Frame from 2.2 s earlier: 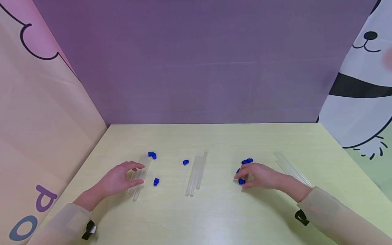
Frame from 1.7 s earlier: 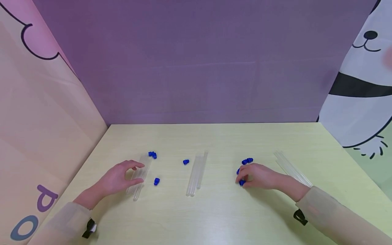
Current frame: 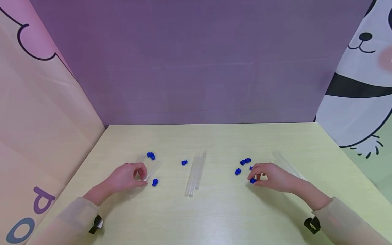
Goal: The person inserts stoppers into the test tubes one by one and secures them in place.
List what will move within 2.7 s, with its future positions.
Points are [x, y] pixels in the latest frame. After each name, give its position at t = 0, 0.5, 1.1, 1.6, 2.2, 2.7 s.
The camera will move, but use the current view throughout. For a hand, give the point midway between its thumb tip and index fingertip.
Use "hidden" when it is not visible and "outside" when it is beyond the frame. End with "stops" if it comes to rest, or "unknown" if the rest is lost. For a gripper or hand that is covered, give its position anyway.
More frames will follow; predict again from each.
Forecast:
clear test tube: [145, 180] [147, 179] [146, 174] [155, 171] [167, 169] [175, 170]
blue stopper: [253, 180] [254, 178] [253, 172] [250, 168] [239, 161] [232, 156]
left hand: [142, 180] [142, 178] [145, 173] [153, 172] [163, 171] [171, 172]
right hand: [244, 181] [245, 178] [245, 172] [241, 169] [232, 163] [225, 157]

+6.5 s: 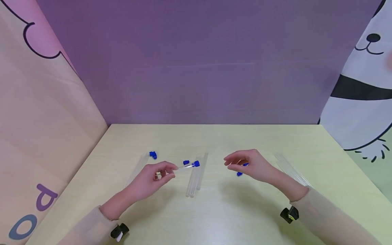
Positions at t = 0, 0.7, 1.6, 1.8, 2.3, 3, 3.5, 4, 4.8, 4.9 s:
clear test tube: [176, 170] [148, 166] [123, 170] [117, 171] [112, 175] stops
blue stopper: [196, 164] [167, 155] [139, 152] [135, 152] [130, 155] [128, 160] stops
left hand: [171, 172] [145, 168] [123, 169] [120, 168] [115, 168] [116, 171] [118, 171] [118, 171] [114, 170] [113, 170]
right hand: [221, 163] [231, 167] [237, 169] [238, 169] [241, 170] [244, 169] [244, 170] [244, 170] [238, 169] [236, 169]

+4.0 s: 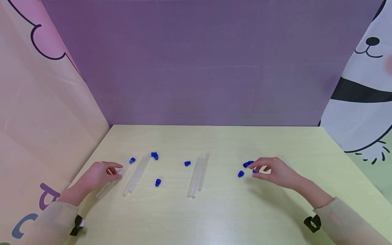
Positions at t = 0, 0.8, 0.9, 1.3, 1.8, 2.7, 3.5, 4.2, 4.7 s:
blue stopper: [241, 174] [241, 174] [241, 174] [241, 174] [241, 174] [242, 175] [249, 174] [253, 176] [254, 176]
left hand: [119, 171] [116, 170] [115, 170] [113, 167] [119, 165] [126, 166] [131, 165] [135, 166] [134, 166]
right hand: [244, 171] [238, 170] [237, 170] [233, 171] [232, 173] [234, 176] [240, 176] [244, 178] [244, 178]

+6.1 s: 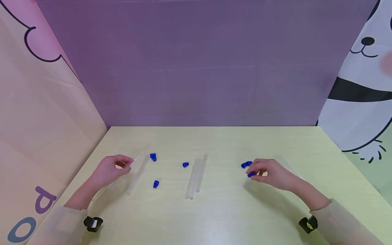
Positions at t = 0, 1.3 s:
clear test tube: [127, 168] [158, 164]
blue stopper: [251, 174] [246, 164]
left hand: [129, 163] [160, 162]
right hand: [243, 176] [237, 165]

